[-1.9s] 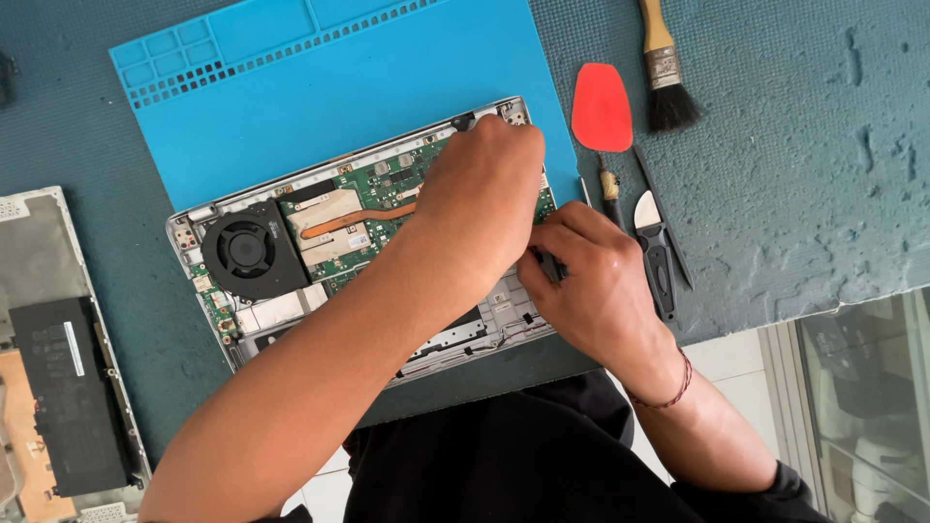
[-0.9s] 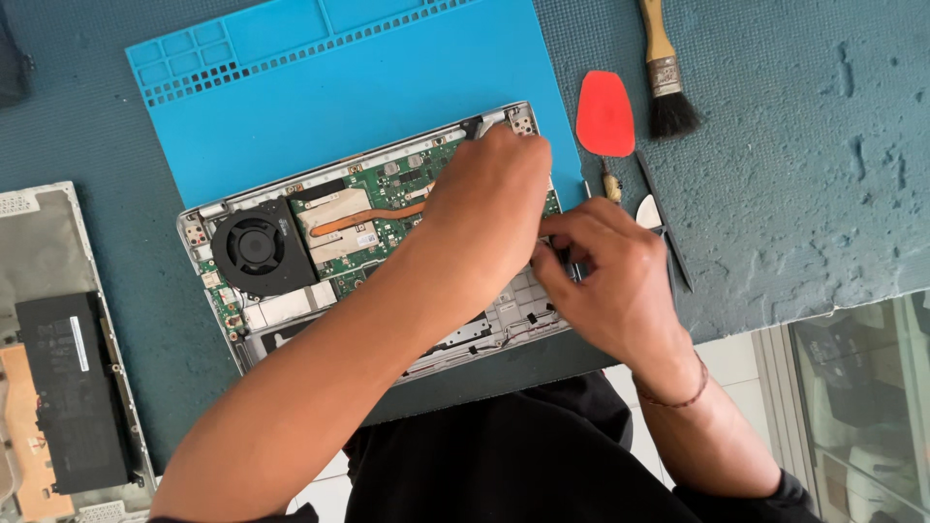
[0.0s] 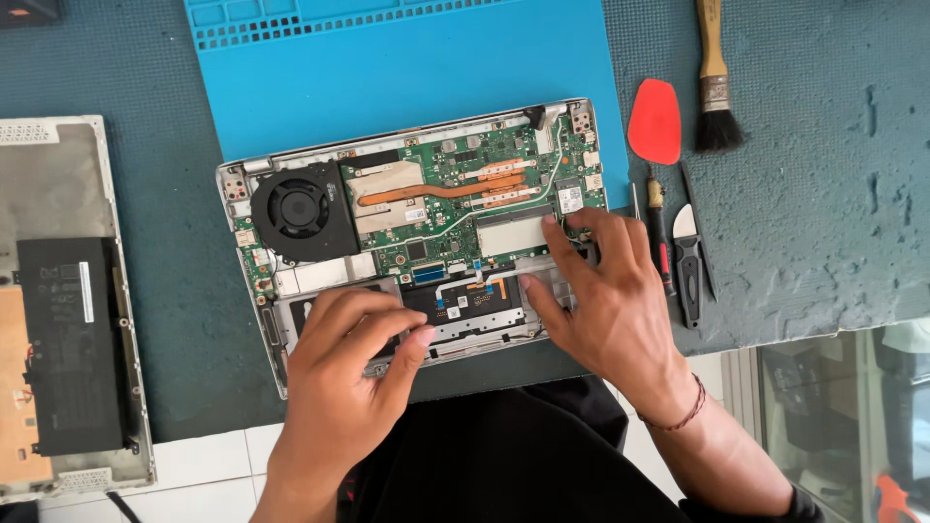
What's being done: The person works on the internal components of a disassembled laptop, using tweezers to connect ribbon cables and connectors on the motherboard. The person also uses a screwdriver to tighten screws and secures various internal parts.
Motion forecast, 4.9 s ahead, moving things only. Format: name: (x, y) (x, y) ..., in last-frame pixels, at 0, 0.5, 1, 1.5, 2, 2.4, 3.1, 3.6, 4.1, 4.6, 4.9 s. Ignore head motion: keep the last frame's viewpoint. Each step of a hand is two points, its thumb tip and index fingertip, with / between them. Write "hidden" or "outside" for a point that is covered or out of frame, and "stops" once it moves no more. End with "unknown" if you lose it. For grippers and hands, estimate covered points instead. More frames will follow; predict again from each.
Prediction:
silver metal tweezers: (636, 209) (636, 209) (636, 209) (636, 209) (636, 209) (625, 253) (556, 248) (576, 243) (584, 246) (573, 268) (571, 264)
left hand: (426, 333)/(421, 323) (449, 341)/(439, 321) (581, 422)/(557, 407) (552, 447)/(531, 434) (499, 368)/(483, 361) (498, 359)/(482, 353) (499, 313)/(477, 271) (507, 298)/(485, 263) (504, 298)/(477, 265) (490, 298)/(489, 276) (488, 295)/(485, 275)
right hand: (526, 272)/(546, 224) (655, 258)/(676, 269) (579, 263)/(596, 228) (539, 276)/(567, 222) (652, 242)/(665, 232) (642, 244)/(653, 251) (572, 241)/(588, 227) (586, 240)/(606, 231) (589, 246)/(610, 236) (580, 273)/(607, 266) (582, 275)/(604, 261)

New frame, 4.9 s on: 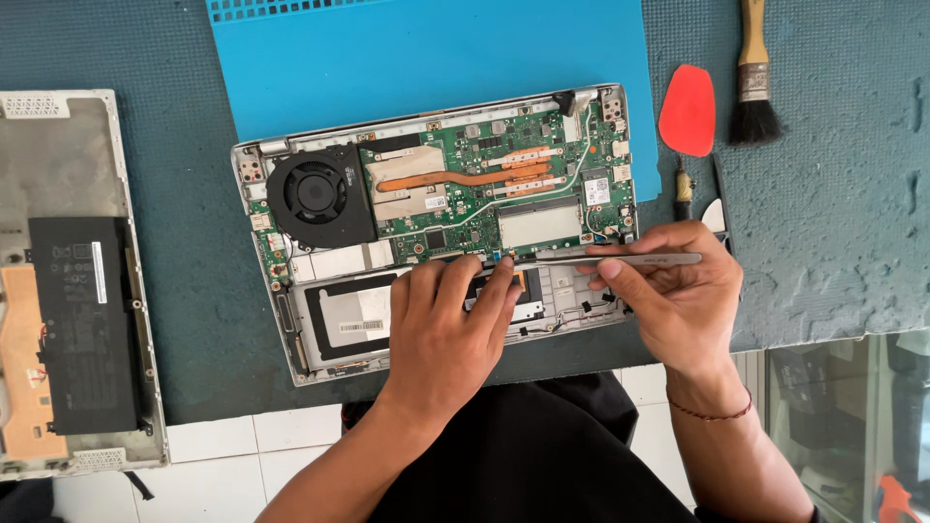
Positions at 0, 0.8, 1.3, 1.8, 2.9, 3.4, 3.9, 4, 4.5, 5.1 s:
silver metal tweezers: (610, 259) (610, 254) (611, 252) (613, 250) (625, 254) (645, 253) (656, 252) (647, 255) (653, 254) (689, 253)
left hand: (511, 286)/(508, 266) (516, 286)/(513, 263) (529, 286)/(517, 262) (562, 313)/(513, 261) (567, 309)/(513, 260) (560, 302)/(515, 261) (519, 265)/(493, 260) stops
right hand: (608, 268)/(632, 255) (597, 266)/(609, 251) (597, 264)/(609, 251) (594, 260)/(605, 253) (602, 262)/(613, 255) (626, 261)/(640, 255) (628, 267)/(650, 255) (615, 270)/(632, 261) (617, 274)/(635, 264) (656, 262)/(695, 209)

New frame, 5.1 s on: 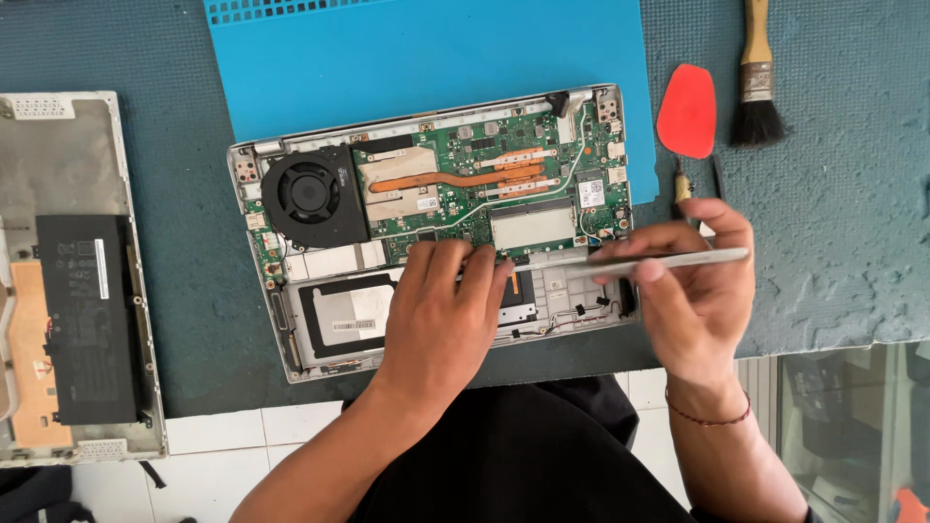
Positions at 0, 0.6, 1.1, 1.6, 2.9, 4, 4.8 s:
silver metal tweezers: (651, 263) (676, 282) (528, 263) (517, 261) (528, 231) (536, 212) (612, 262)
left hand: (508, 265)/(487, 257) (504, 263)/(486, 261) (494, 270)/(487, 254) (492, 271)/(486, 260) (498, 266)/(486, 255) (495, 267)/(482, 254) (497, 297)/(485, 267)
right hand: (646, 267)/(688, 213) (670, 277)/(637, 255) (517, 263)/(511, 249) (508, 259)/(502, 255) (517, 238)/(526, 240) (521, 225)/(548, 247) (605, 265)/(612, 247)

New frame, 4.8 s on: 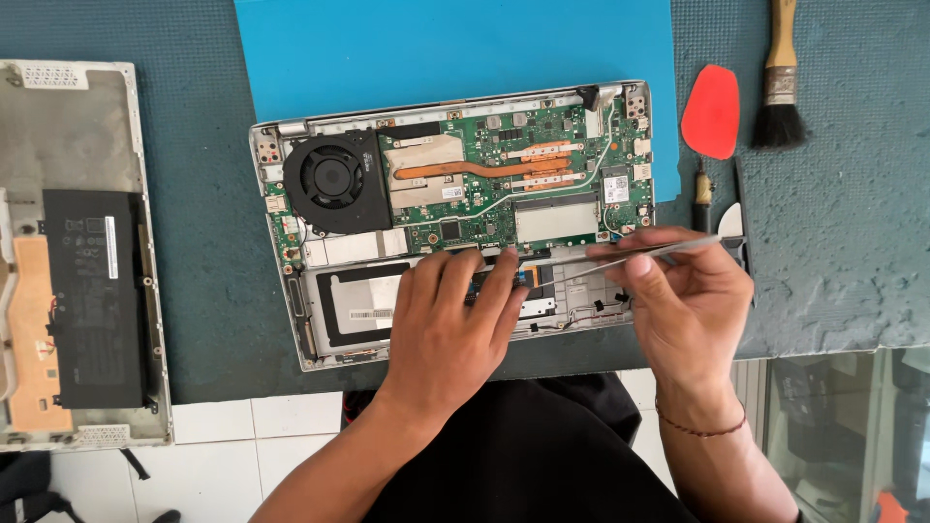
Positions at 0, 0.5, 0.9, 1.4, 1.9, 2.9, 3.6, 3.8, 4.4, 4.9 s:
silver metal tweezers: (639, 256) (625, 258) (610, 258) (606, 257) (611, 259) (645, 258) stops
left hand: (520, 287)/(511, 257) (526, 284)/(513, 260) (523, 283)/(498, 251) (526, 282)/(514, 253) (528, 282)/(515, 253) (515, 261)/(509, 261) (508, 260)/(514, 262) (509, 260)/(516, 263) (511, 261)/(519, 253) (519, 251)/(509, 245)
right hand: (633, 258)/(639, 240) (617, 263)/(642, 256) (606, 266)/(628, 256) (603, 268)/(620, 255) (606, 267)/(625, 257) (640, 262)/(667, 256) (638, 262)/(658, 256) stops

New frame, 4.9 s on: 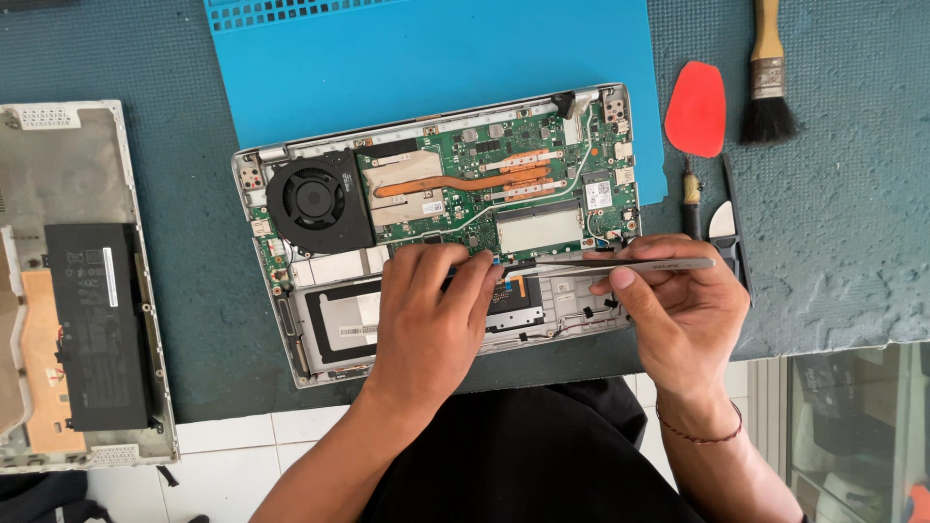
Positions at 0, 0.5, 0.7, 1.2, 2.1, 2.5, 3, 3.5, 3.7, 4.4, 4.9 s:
left hand: (499, 264)/(487, 260) (496, 263)/(487, 260) (490, 262)/(496, 257) (492, 270)/(493, 258) (495, 268)/(490, 249) (494, 262)/(487, 251) (495, 268)/(488, 256) (496, 265)/(486, 254) (491, 277)/(489, 261) (501, 290)/(492, 263) (506, 292)/(494, 261)

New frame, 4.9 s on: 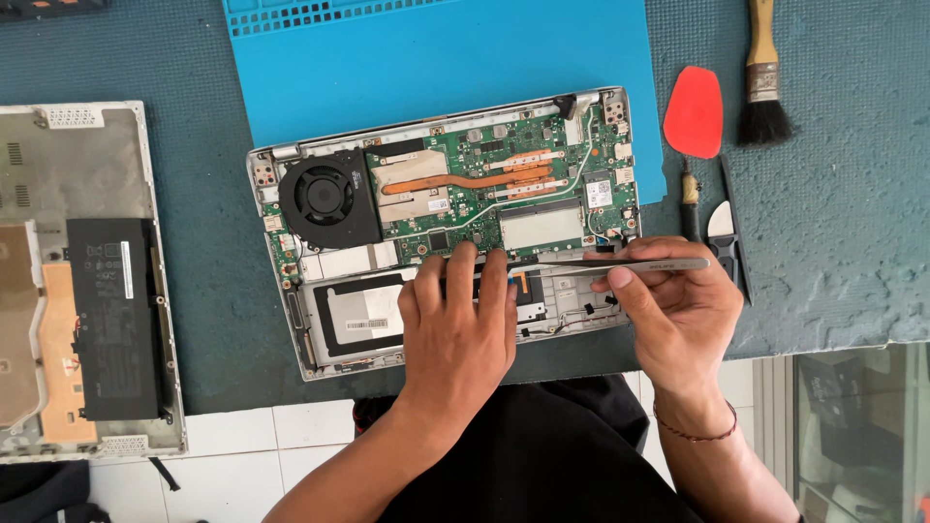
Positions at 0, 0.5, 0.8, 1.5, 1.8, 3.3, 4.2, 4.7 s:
silver metal tweezers: (618, 264) (617, 264) (618, 264) (627, 266) (635, 270) (444, 253) (452, 276) hidden
left hand: (508, 287)/(497, 256) (515, 287)/(495, 251) (513, 283)/(498, 255) (498, 265)/(490, 244) (493, 259)/(486, 228) (429, 290)/(433, 285) (437, 276)/(433, 269) (426, 282)/(437, 273)
right hand: (615, 269)/(635, 260) (617, 271)/(636, 258) (618, 272)/(637, 259) (630, 272)/(646, 261) (639, 276)/(654, 265) (447, 250)/(442, 254) (463, 273)/(458, 274) (461, 277)/(454, 279)

